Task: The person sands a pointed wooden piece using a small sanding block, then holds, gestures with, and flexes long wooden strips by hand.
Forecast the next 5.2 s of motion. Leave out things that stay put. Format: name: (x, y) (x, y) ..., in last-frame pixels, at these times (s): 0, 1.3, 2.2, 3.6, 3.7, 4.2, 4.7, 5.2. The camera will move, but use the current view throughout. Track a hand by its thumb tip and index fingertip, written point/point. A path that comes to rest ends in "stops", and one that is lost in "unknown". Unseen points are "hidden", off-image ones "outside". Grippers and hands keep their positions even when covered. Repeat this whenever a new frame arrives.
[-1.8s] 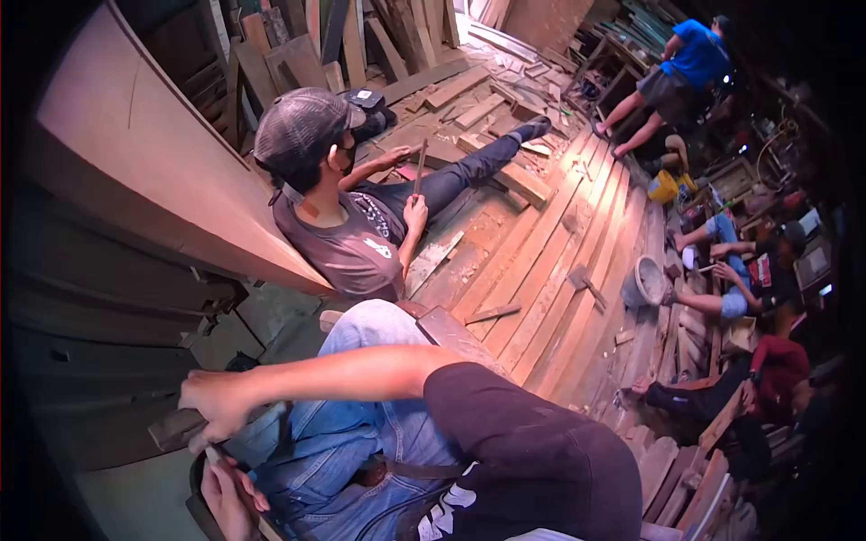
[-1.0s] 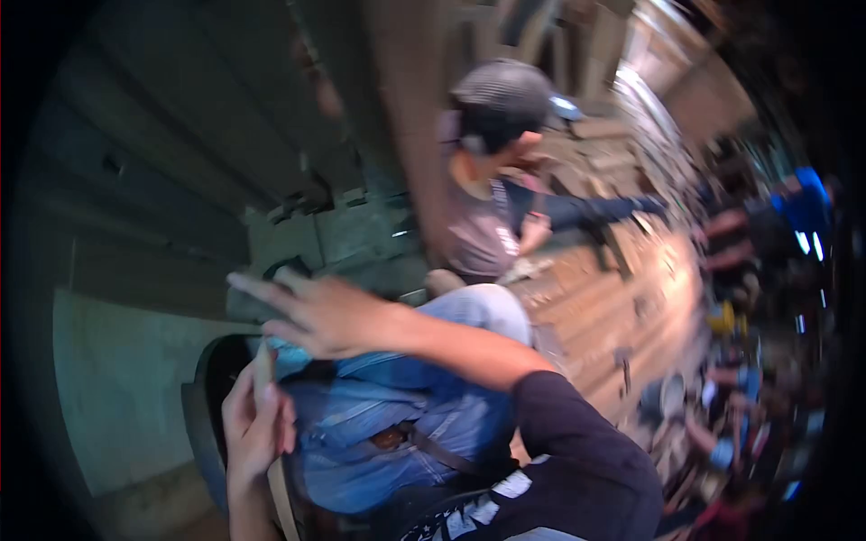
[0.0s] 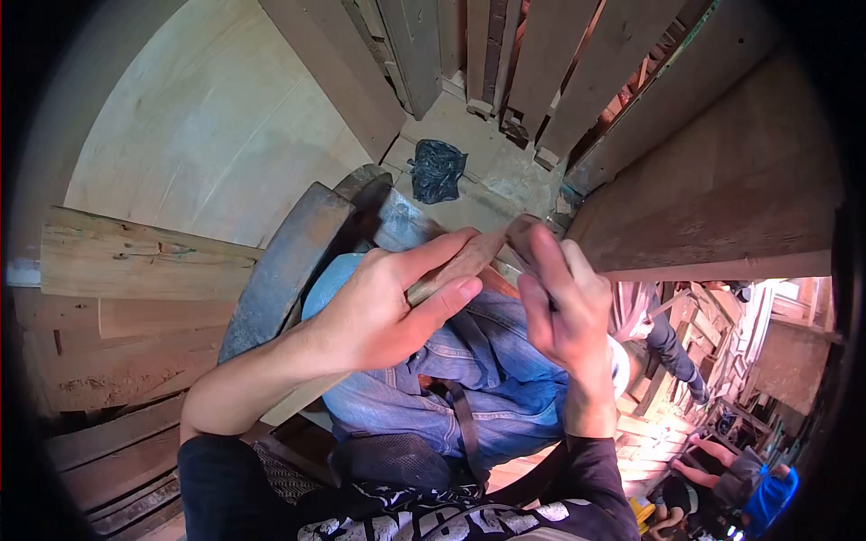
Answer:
long pointed wooden strip: (430, 281) (434, 282) (463, 260) (310, 386) (312, 385) (321, 377) (330, 382) (321, 381)
small sanding block: (525, 239) (527, 252) (519, 233) (544, 250) (530, 245) (567, 239) (550, 205) (526, 257)
left hand: (473, 288)/(477, 233) (481, 289)/(478, 233) (480, 280)/(492, 237) (464, 294)/(455, 252) (462, 294)/(454, 256) (465, 307)/(460, 295) (472, 332)/(471, 322) (470, 337)/(480, 315)
right hand: (519, 266)/(531, 216) (528, 265)/(541, 213) (513, 256)/(517, 201) (536, 277)/(551, 213) (525, 266)/(531, 202) (549, 269)/(576, 199) (544, 248)/(554, 164) (526, 282)/(532, 215)

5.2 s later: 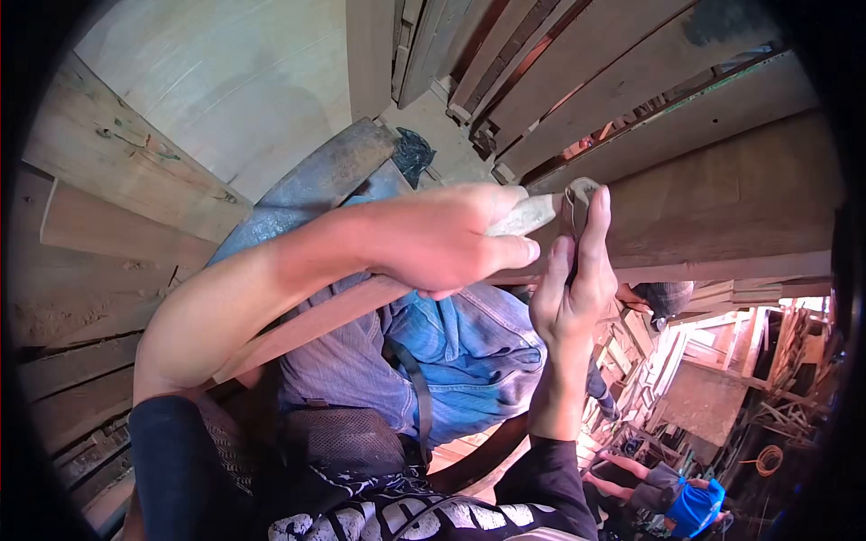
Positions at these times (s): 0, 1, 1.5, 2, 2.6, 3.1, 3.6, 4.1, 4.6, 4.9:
long pointed wooden strip: (352, 304) (350, 317) (342, 327) (336, 325) (355, 312) (364, 320) (380, 322) (391, 326) (386, 341) (582, 297)
small sanding block: (576, 210) (615, 172) (565, 186) (561, 225) (579, 238) (632, 170) (583, 200) (585, 246) (612, 243) (621, 286)
left hand: (534, 258)/(525, 252) (522, 273)/(502, 246) (524, 280)/(508, 245) (516, 255)/(504, 230) (519, 255)/(496, 255) (544, 255)/(508, 245) (548, 237)/(480, 295) (561, 254)/(494, 300) (558, 270)/(517, 310) (588, 311)/(573, 293)
right hand: (561, 233)/(598, 180) (604, 201)/(637, 142) (563, 220)/(584, 158) (551, 249)/(578, 199) (575, 266)/(594, 215) (628, 202)/(657, 150) (581, 230)/(603, 173) (577, 271)/(602, 220) (613, 265)/(637, 220) (590, 291)/(632, 246)

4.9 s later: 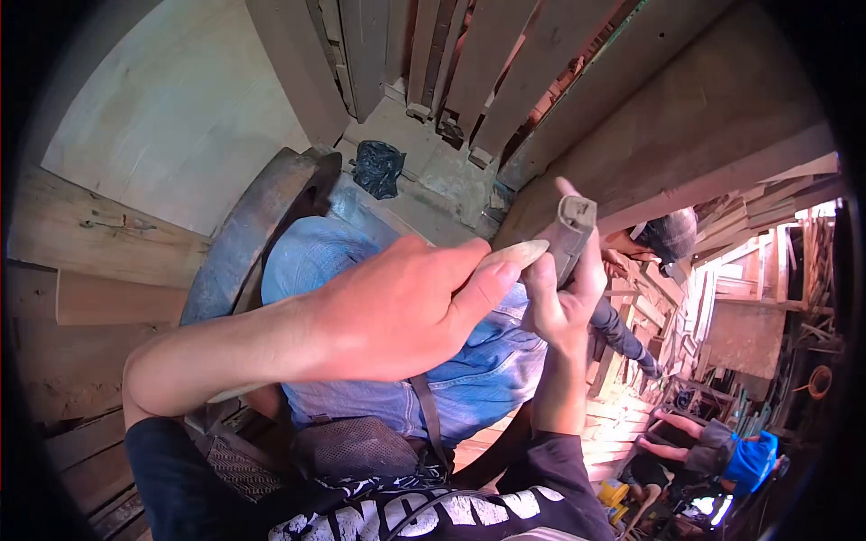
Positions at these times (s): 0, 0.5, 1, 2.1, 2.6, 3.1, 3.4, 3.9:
long pointed wooden strip: (507, 260) (443, 238) (463, 243) (439, 211) (450, 216) (450, 222) (450, 217) (461, 246)
small sanding block: (570, 235) (534, 242) (501, 169) (482, 190) (515, 199) (491, 223) (491, 223) (522, 169)
left hand: (507, 273)/(505, 258) (459, 253)/(434, 248) (451, 261)/(452, 242) (436, 247)/(425, 208) (432, 250)/(422, 210) (435, 254)/(425, 214) (435, 251)/(424, 206) (442, 277)/(434, 234)
right hand: (532, 250)/(574, 188) (517, 265)/(559, 206) (506, 206)/(521, 140) (486, 226)/(501, 159) (519, 232)/(537, 169) (491, 255)/(506, 193) (494, 253)/(509, 193) (528, 197)/(536, 145)

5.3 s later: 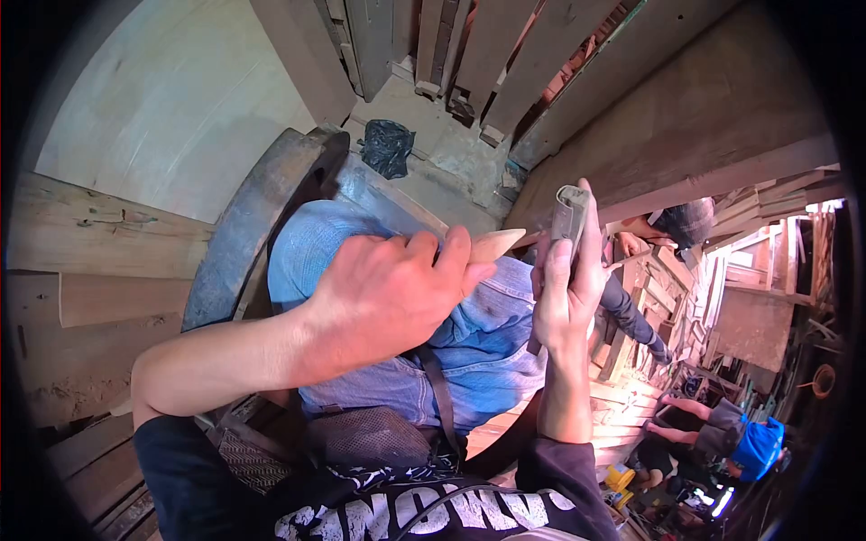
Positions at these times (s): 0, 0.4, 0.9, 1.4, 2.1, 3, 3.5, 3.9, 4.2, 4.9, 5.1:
long pointed wooden strip: (487, 246) (509, 216) (475, 181) (468, 173) (463, 167) (467, 170) (461, 150) (469, 161) (456, 141) (462, 155) (454, 145)
small sanding block: (567, 223) (563, 229) (544, 175) (518, 167) (502, 155) (506, 155) (501, 156) (504, 154) (514, 153) (528, 155) (513, 155)
left hand: (478, 276)/(447, 254) (476, 253)/(470, 203) (454, 216)/(451, 181) (448, 204)/(457, 162) (440, 197)/(451, 151) (440, 199)/(454, 155) (438, 185)/(450, 137) (445, 196)/(460, 147) (443, 176)/(448, 127) (454, 188)/(452, 140) (449, 179)/(448, 131)
right hand: (561, 239)/(584, 188) (509, 241)/(526, 189) (497, 187)/(501, 159) (527, 171)/(515, 145) (506, 167)/(507, 163) (504, 167)/(509, 153) (500, 169)/(506, 154) (505, 168)/(510, 153) (513, 168)/(521, 152) (526, 169)/(529, 156) (517, 171)/(520, 156)

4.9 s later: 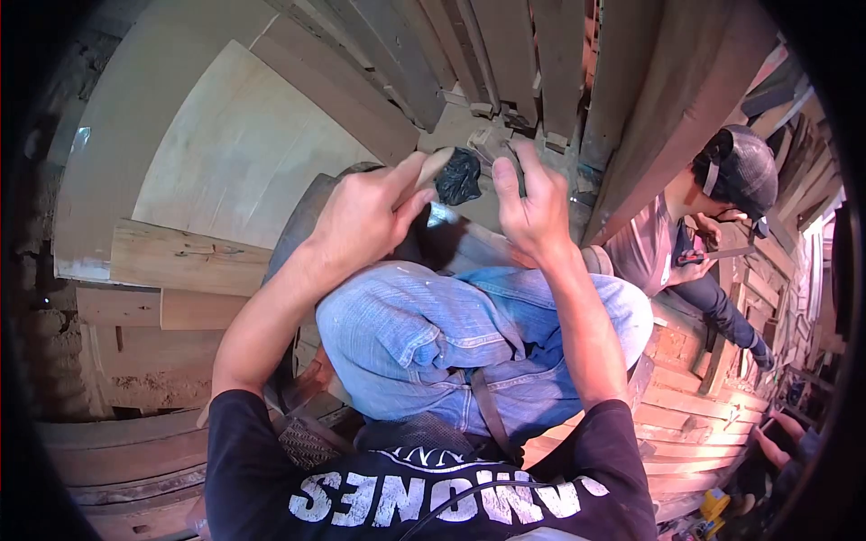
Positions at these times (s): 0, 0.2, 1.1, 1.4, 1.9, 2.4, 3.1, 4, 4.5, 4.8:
long pointed wooden strip: (432, 166) (422, 160) (444, 184) (442, 181) (443, 178) (441, 183) (430, 208) (413, 169) (429, 183) (434, 188)
small sanding block: (498, 149) (484, 153) (505, 164) (490, 164) (493, 162) (477, 177) (496, 164) (490, 169) stops
left hand: (429, 196)/(421, 156) (424, 190)/(415, 150) (428, 214)/(433, 170) (426, 212)/(437, 165) (418, 209)/(427, 169) (419, 208)/(428, 170) (419, 218)/(446, 176) (427, 185)/(404, 177) (435, 197)/(430, 176) (436, 205)/(433, 181)
right hand: (493, 162)/(505, 149) (487, 167)/(499, 152) (494, 176)/(506, 161) (484, 181)/(502, 162) (480, 180)/(498, 154) (470, 187)/(488, 172) (487, 165)/(504, 164) (480, 170)/(498, 169) stops

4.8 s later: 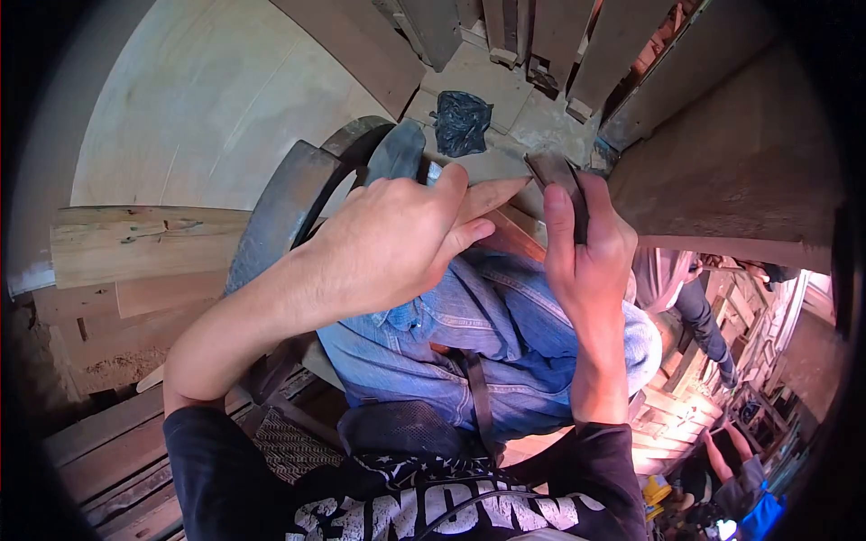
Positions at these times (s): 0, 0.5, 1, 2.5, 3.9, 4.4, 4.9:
long pointed wooden strip: (482, 199) (483, 194) (482, 183) (449, 154) hidden hidden outside
left hand: (482, 229)/(480, 184) (481, 224)/(493, 175) (469, 216)/(483, 163) (472, 181)/(449, 156) unknown
right hand: (547, 191)/(568, 180) (550, 187)/(570, 177) (545, 182)/(560, 179) (443, 214)/(470, 206) (317, 450)/(360, 368) (611, 471)/(776, 473) (646, 493)/(639, 503)

